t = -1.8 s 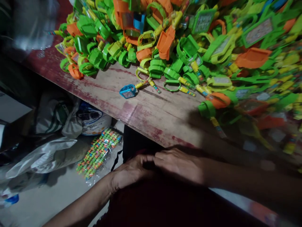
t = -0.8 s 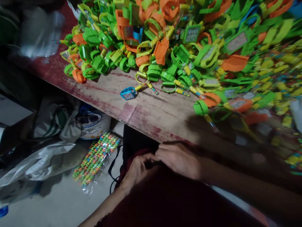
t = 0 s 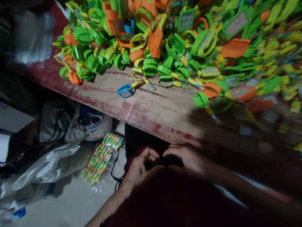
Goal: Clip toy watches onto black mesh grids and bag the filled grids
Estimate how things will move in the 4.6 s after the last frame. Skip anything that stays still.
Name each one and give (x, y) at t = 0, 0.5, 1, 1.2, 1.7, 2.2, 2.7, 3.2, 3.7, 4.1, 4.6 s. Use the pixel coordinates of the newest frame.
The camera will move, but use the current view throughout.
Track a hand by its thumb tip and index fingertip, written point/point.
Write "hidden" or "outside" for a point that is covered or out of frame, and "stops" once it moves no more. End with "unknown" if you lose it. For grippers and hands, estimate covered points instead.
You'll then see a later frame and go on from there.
left hand: (162, 164)/(157, 160) (161, 164)/(160, 162) (162, 159)/(159, 159) (165, 161)/(162, 161) (166, 159)/(161, 161) (159, 154)/(158, 154) (159, 151)/(157, 156) (163, 156)/(159, 157) (164, 163)/(162, 162) (166, 163)/(163, 163) (167, 160)/(159, 159)
right hand: (165, 167)/(162, 160) (166, 167)/(163, 160) (168, 161)/(164, 156) (168, 164)/(162, 159) (164, 163)/(161, 158) (163, 162)/(161, 156) (162, 154)/(156, 153) (166, 151)/(158, 149) (167, 160)/(162, 163) (168, 158)/(165, 161) (165, 155)/(162, 156)

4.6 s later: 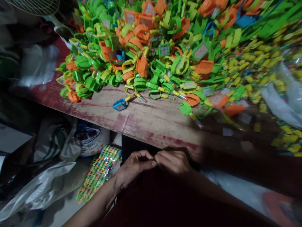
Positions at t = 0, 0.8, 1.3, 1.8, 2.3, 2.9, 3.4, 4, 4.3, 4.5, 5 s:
left hand: (159, 166)/(153, 166) (152, 160)/(151, 169) (150, 158)/(152, 164) (148, 159)/(150, 167) (151, 159)/(151, 166) (151, 163)/(152, 165) (152, 165)/(152, 165) (152, 168)/(154, 161) (159, 172)/(157, 162) (159, 173)/(156, 168) (159, 175)/(157, 170)
right hand: (158, 161)/(157, 163) (158, 161)/(156, 157) (151, 167)/(157, 167) (157, 169)/(158, 167) (152, 161)/(151, 162) (158, 161)/(153, 155) (156, 165)/(156, 162) (161, 169)/(159, 167) (155, 163)/(159, 165) (156, 160)/(160, 161) (158, 165)/(162, 168)

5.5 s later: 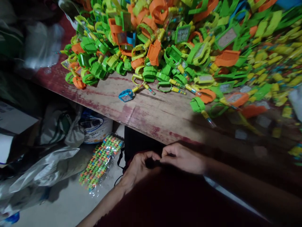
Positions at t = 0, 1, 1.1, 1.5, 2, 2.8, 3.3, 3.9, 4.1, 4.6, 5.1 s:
left hand: (163, 169)/(161, 164) (163, 169)/(164, 169) (162, 169)/(164, 169) (162, 169)/(161, 163) (162, 170)/(157, 164) (161, 163)/(158, 159) (163, 164)/(157, 162) (163, 162)/(155, 161) (163, 161)/(157, 161) (161, 160)/(153, 160) (161, 163)/(151, 161)
right hand: (161, 160)/(165, 164) (161, 164)/(164, 165) (160, 163)/(165, 165) (162, 160)/(163, 164) (161, 157)/(162, 160) (162, 153)/(161, 156) (161, 153)/(158, 156) (182, 159)/(170, 153) (176, 162)/(163, 153) (178, 161)/(171, 162) unknown

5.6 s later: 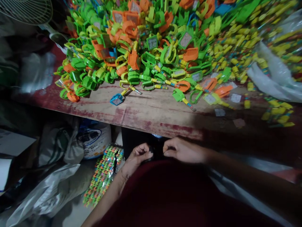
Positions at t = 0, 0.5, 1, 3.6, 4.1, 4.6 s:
left hand: (155, 154)/(148, 155) (159, 151)/(153, 155) (159, 151)/(156, 157) (154, 144)/(154, 151) (155, 143)/(154, 150) (146, 148)/(145, 153)
right hand: (166, 153)/(164, 157) (186, 148)/(188, 154) (198, 149)/(206, 157) unknown

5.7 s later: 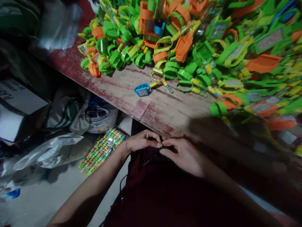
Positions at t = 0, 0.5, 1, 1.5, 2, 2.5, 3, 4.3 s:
left hand: (164, 148)/(161, 149) (164, 146)/(160, 151) (163, 164)/(159, 160) (162, 162)/(159, 158) (166, 163)/(162, 165) (163, 163)/(164, 161) (172, 162)/(174, 161) (170, 165)/(170, 159)
right hand: (159, 151)/(158, 151) (159, 151)/(161, 156) (159, 154)/(165, 159) (158, 151)/(160, 158) (162, 148)/(164, 154) (162, 153)/(168, 161) (167, 146)/(170, 153) (166, 145)/(170, 156)

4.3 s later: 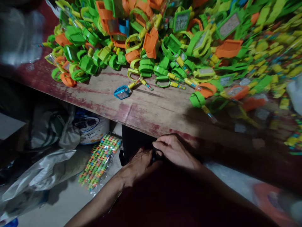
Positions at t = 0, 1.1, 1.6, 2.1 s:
right hand: (154, 144)/(159, 154) (185, 151)/(179, 155) unknown

